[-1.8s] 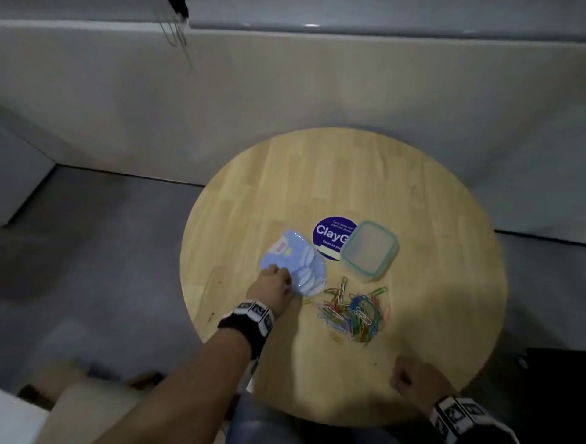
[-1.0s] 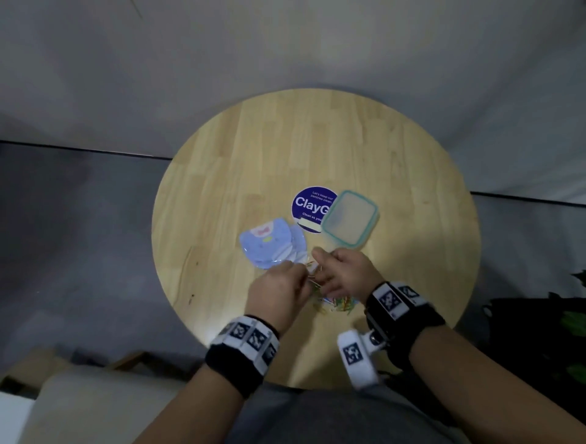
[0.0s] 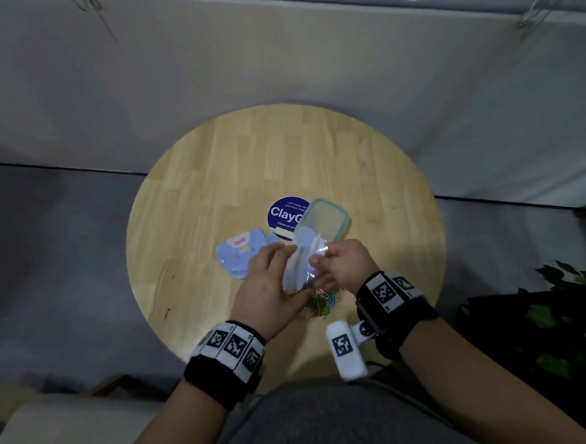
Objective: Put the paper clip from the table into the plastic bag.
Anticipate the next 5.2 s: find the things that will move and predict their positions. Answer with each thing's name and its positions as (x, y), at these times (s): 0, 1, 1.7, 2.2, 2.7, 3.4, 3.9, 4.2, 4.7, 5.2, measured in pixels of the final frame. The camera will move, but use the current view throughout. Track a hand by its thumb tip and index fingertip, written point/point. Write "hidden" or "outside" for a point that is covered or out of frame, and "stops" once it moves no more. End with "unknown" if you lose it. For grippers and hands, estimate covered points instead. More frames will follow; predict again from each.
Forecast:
small blue plastic bag: (305, 259) (296, 281) (284, 281) (263, 307) (296, 284) (270, 290) (274, 296) (292, 291) (292, 280) (291, 268)
bunch of colorful paper clips: (320, 302) (320, 302) (320, 302) (302, 287) (319, 296) (306, 290) (306, 288) (317, 287) (315, 289) (311, 291)
left hand: (311, 292)/(295, 249) (302, 301)/(291, 265) (297, 296)/(282, 266) (276, 327)/(255, 290) (309, 306)/(288, 265) (283, 313)/(261, 275) (284, 319)/(264, 281) (299, 313)/(284, 276) (314, 296)/(289, 263) (307, 293)/(282, 252)
right hand: (310, 258)/(315, 270) (302, 271)/(314, 264) (322, 276)/(317, 270) (322, 288)/(314, 282) (316, 271)/(315, 272) (320, 320)/(316, 268) (323, 289)/(320, 281) (326, 278)/(320, 268) (298, 276)/(294, 273) (285, 283)/(282, 291)

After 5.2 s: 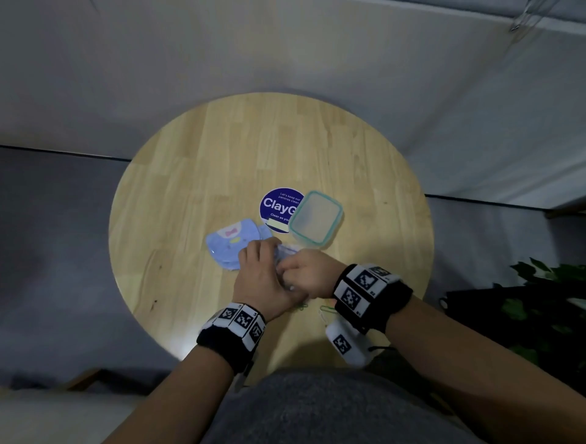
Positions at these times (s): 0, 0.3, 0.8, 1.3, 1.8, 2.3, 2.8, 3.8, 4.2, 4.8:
small blue plastic bag: (287, 259) (261, 272) (268, 282) (271, 285) (279, 284) (292, 264) (269, 275) (271, 283) (283, 282) (292, 276)
left hand: (302, 284)/(277, 243) (280, 289)/(250, 253) (281, 305)/(258, 266) (282, 308)/(262, 268) (292, 307)/(269, 268) (315, 278)/(280, 242) (287, 294)/(256, 258) (284, 304)/(260, 270) (297, 303)/(271, 268) (310, 294)/(280, 257)
right hand: (281, 274)/(277, 282) (329, 283)/(322, 264) (335, 314)/(335, 281) (333, 301)/(330, 292) (329, 274)/(327, 270) (291, 241)/(291, 240) (323, 325)/(313, 279) (317, 294)/(317, 289) (314, 280)/(326, 276) (288, 270)/(295, 278)

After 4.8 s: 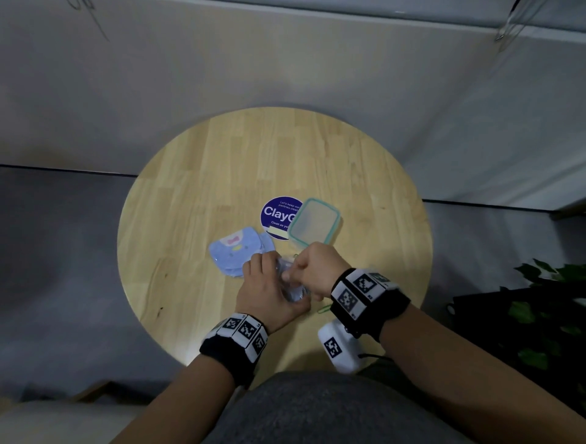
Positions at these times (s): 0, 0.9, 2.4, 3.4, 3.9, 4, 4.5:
small blue plastic bag: (291, 280) (256, 296) (295, 275) (273, 278) (268, 286) (273, 282) (287, 267)
bunch of colorful paper clips: (308, 281) (302, 287) (302, 287) (305, 292) (290, 303) stops
left hand: (309, 297)/(279, 262) (271, 316)/(243, 282) (307, 292)/(281, 263) (290, 296)/(261, 260) (282, 305)/(257, 270) (287, 302)/(262, 268) (306, 283)/(276, 252)
right hand: (286, 273)/(293, 281) (316, 281)/(308, 276) (316, 273)/(312, 274) (320, 308)/(319, 283) (323, 293)/(322, 289) (321, 285)/(323, 284) (289, 256)/(293, 264)

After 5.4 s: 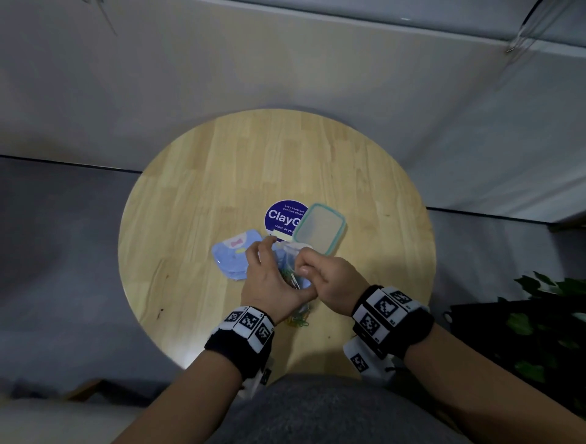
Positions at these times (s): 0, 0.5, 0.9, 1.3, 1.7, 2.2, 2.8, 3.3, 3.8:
small blue plastic bag: (292, 265) (311, 277) (304, 282) (301, 273) (306, 282) (304, 275) (300, 277) (296, 274) (286, 259)
left hand: (314, 285)/(276, 240) (280, 255)/(288, 253) (285, 252)/(289, 263) (276, 247)/(283, 257) (286, 247)/(291, 258) (280, 244)/(285, 254) (277, 244)/(284, 254) (274, 243)/(280, 253) (308, 280)/(273, 222)
right hand: (304, 270)/(303, 276) (322, 262)/(320, 267) (304, 294)/(309, 278) (307, 279)/(308, 270) (308, 275)/(304, 273) (308, 273)/(301, 267) (299, 276)/(298, 272) (301, 273)/(303, 268) (285, 269)/(287, 271)

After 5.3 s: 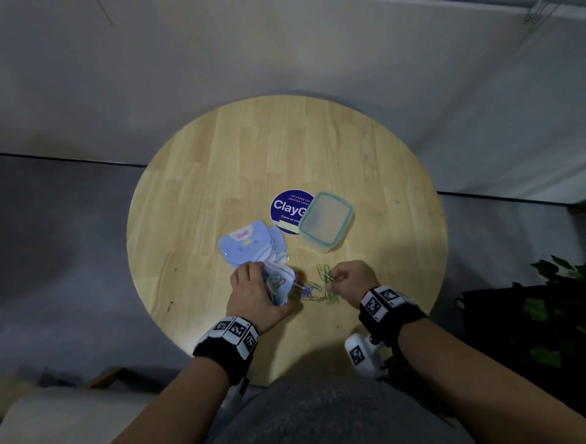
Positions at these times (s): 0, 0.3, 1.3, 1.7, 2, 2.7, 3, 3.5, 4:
small blue plastic bag: (278, 283) (300, 267) (304, 259) (266, 264) (253, 279) (285, 275) (302, 266) (304, 266) (281, 267)
bunch of colorful paper clips: (317, 286) (319, 243) (303, 276) (297, 287) (291, 285) (316, 272) (325, 265) (305, 267) (309, 291)
left hand: (290, 305)/(265, 277) (315, 287)/(285, 257) (318, 277)/(292, 246) (287, 280)/(252, 259) (268, 298)/(238, 273) (293, 298)/(271, 271) (308, 288)/(286, 259) (314, 285)/(293, 257) (294, 285)/(266, 261)
right hand: (325, 287)/(328, 280) (312, 249)/(319, 244) (309, 260)/(296, 259) (309, 286)/(323, 278) (291, 305)/(307, 279) (320, 282)/(330, 279) (338, 263)/(340, 264) (304, 266)/(319, 276) (328, 304)/(331, 288)

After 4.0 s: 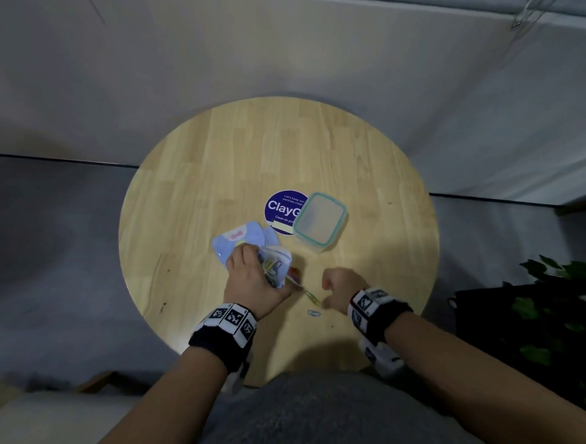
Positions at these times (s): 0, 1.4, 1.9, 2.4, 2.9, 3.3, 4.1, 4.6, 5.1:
small blue plastic bag: (276, 266) (259, 278) (299, 274) (294, 273) (281, 270) (289, 280) (316, 281) (315, 283) (308, 270)
bunch of colorful paper clips: (304, 291) (297, 282) (309, 273) (296, 276) (280, 273) (288, 283) (317, 284) (318, 289) (309, 278)
left hand: (289, 285)/(261, 261) (268, 302)/(245, 272) (305, 297)/(282, 268) (308, 295)/(280, 269) (303, 287)/(264, 261) (294, 292)/(281, 266) (317, 288)/(314, 275) (316, 292)/(314, 276) (312, 283)/(313, 261)
right hand: (323, 303)/(326, 288) (311, 286)/(310, 285) (327, 264)/(319, 267) (310, 249)/(299, 253) (293, 266)/(291, 244) (305, 258)/(301, 252) (309, 245)/(311, 247) (316, 277)/(297, 268) (311, 255)/(305, 239)

